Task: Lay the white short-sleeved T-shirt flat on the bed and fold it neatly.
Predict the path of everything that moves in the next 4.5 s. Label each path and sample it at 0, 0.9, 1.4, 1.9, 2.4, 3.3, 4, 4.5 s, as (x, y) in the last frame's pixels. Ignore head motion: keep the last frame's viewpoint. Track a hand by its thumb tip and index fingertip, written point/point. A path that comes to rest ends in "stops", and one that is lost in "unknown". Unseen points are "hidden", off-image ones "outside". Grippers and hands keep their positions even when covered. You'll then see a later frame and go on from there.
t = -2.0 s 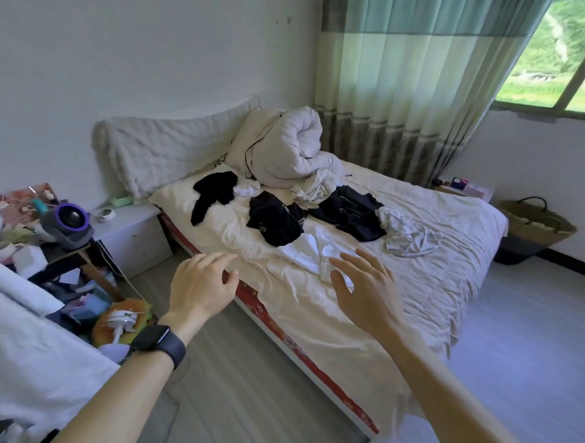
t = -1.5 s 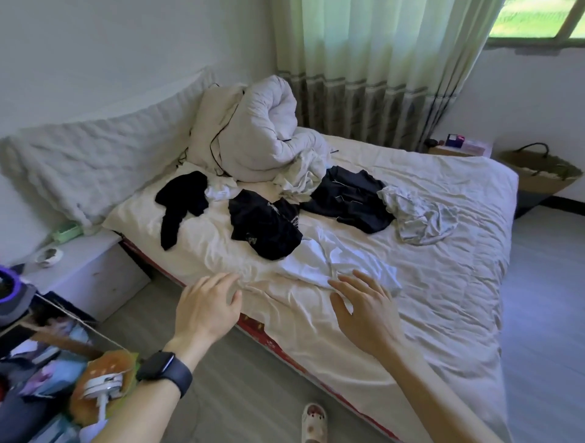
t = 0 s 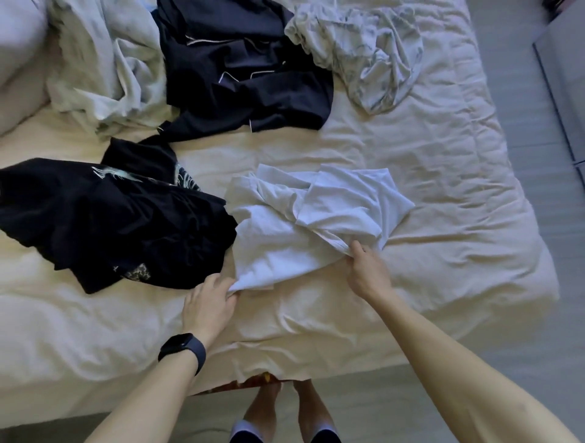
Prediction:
white T-shirt with bear print: (311, 219) (173, 317) (50, 247) hidden hidden (159, 194) (264, 362) outside

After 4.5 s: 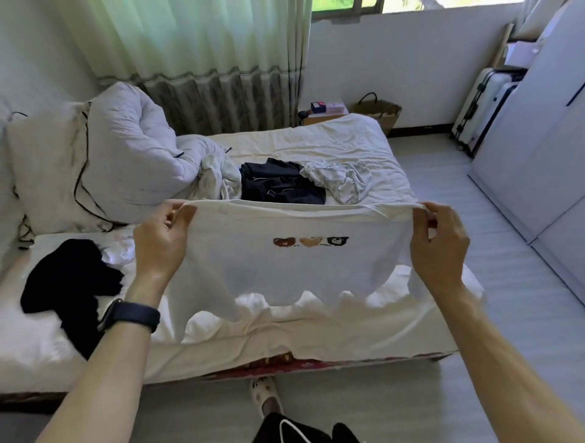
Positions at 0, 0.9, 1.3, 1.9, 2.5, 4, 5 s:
white T-shirt with bear print: (297, 260) (307, 250) (302, 239) (307, 260) (308, 267) (310, 274) (310, 274)
left hand: (189, 204)/(193, 207) (242, 187)/(238, 194) (256, 192)/(252, 199) (277, 220)/(274, 213) (286, 271)/(284, 261) (251, 347)/(250, 353) (243, 344)/(240, 349)
right hand: (421, 210)/(420, 210) (377, 186)/(379, 189) (349, 189)/(351, 192) (327, 221)/(335, 213) (348, 282)/(360, 275) (382, 326)/(383, 331) (388, 324)/(389, 329)

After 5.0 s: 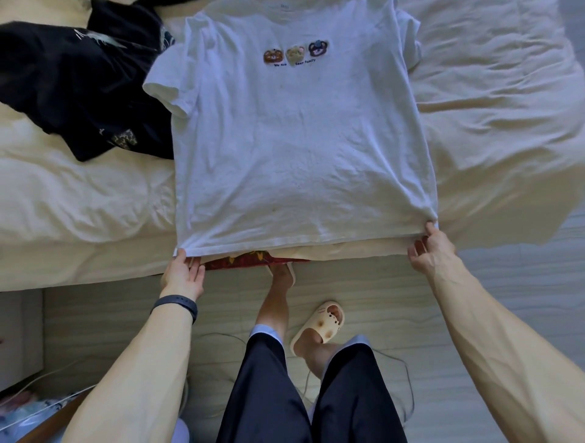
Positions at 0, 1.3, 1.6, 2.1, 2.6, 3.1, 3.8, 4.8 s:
white T-shirt with bear print: (297, 128) (295, 129) (292, 121) (308, 97) (358, 83) (382, 59) (389, 48) (376, 60)
left hand: (185, 247)/(186, 249) (299, 195)/(284, 159) (292, 189)/(285, 159) (383, 55)/(376, 28) (409, 26)/(401, 15) (484, 1)/(474, 3) outside outside
right hand: (424, 218)/(422, 222) (334, 176)/(355, 148) (343, 160)/(359, 145) (401, 43)/(404, 47) (495, 27)/(501, 40) (474, 41)/(498, 15) (492, 24)/(495, 42) (479, 52)/(479, 55)

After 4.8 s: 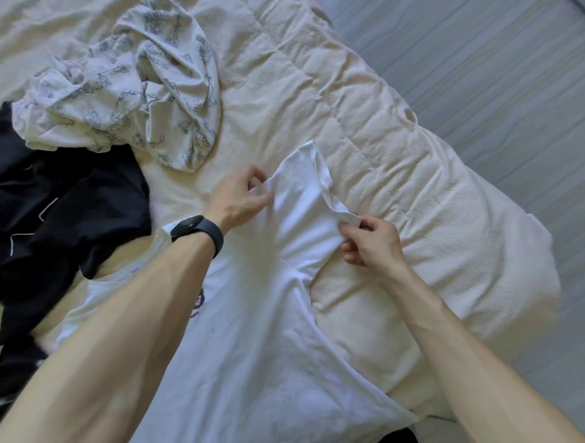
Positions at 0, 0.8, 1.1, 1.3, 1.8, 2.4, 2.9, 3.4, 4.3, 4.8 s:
white T-shirt with bear print: (233, 343) (246, 332) (238, 339) (224, 359) (199, 404) (195, 386) (199, 368) (193, 377) (193, 373) (202, 374)
left hand: (271, 192)/(266, 188) (300, 130)/(298, 131) (292, 153)/(291, 146) (261, 154)/(264, 150) (150, 385)/(169, 357) (203, 246)/(200, 252) (227, 219)/(220, 216) (222, 232)/(212, 230) (246, 303)/(226, 275) (257, 356)/(223, 325)
right hand: (340, 222)/(343, 224) (352, 208)/(353, 209) (348, 218)/(350, 217) (328, 222)/(330, 222) (235, 400)/(239, 379) (283, 301)/(285, 304) (284, 291)/(285, 297) (265, 309)/(276, 308) (249, 292)/(243, 261) (221, 292)/(213, 255)

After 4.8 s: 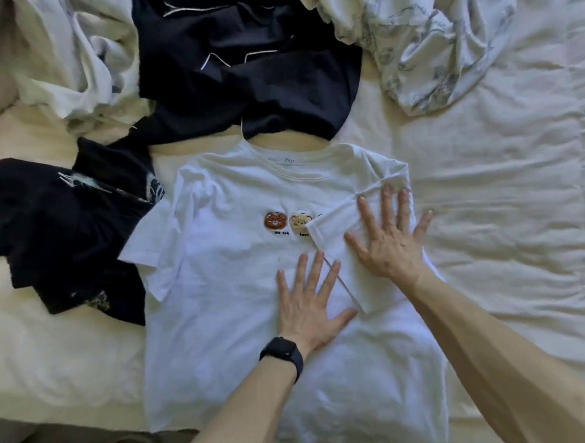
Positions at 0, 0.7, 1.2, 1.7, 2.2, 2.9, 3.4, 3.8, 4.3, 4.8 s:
white T-shirt with bear print: (288, 288) (225, 313) (168, 310) (185, 303) (167, 298) (275, 300) (262, 292) (261, 294) (247, 287) (245, 291)
black garment with graphic print: (73, 233) (73, 233) (73, 233) (73, 233) (73, 233) (73, 233) (84, 231) (43, 229) (57, 227) (57, 227)
left hand: (353, 308)/(336, 260) (153, 270)/(130, 268) (104, 254)/(99, 261) (83, 213)/(80, 229) (52, 227)/(65, 235) (188, 276)/(185, 240) (93, 235)/(116, 233) (134, 223)/(130, 206) (139, 255)/(138, 257) (163, 249)/(160, 248)
right hand: (351, 232)/(365, 197) (151, 252)/(136, 237) (63, 184)/(82, 179) (119, 202)/(109, 179) (98, 133)/(92, 140) (210, 184)/(243, 164) (215, 178)/(225, 183) (222, 183)/(227, 185) (177, 160)/(187, 168) (195, 156)/(208, 154)

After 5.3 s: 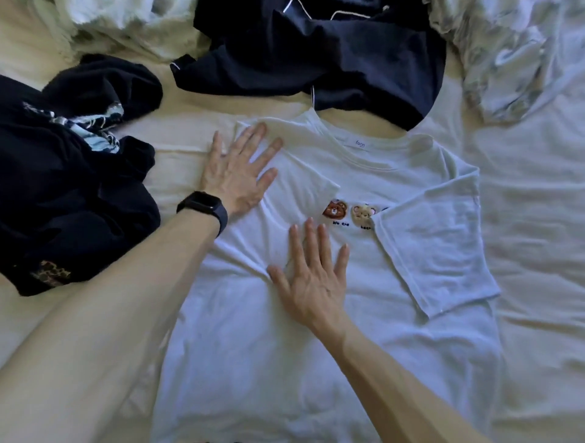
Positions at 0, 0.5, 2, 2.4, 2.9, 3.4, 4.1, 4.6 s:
white T-shirt with bear print: (338, 283) (353, 290) outside outside (378, 412) (344, 305) (342, 278) (344, 276)
left hand: (271, 168)/(274, 137) (239, 335)/(231, 293) outside outside (104, 405)/(114, 385) (179, 194)/(177, 214) (179, 166)/(177, 178) (204, 285)/(169, 279)
right hand: (275, 265)/(298, 228) (301, 326)/(313, 286) outside outside outside (514, 267)/(505, 280) (511, 211)/(505, 215) (485, 313)/(493, 318)

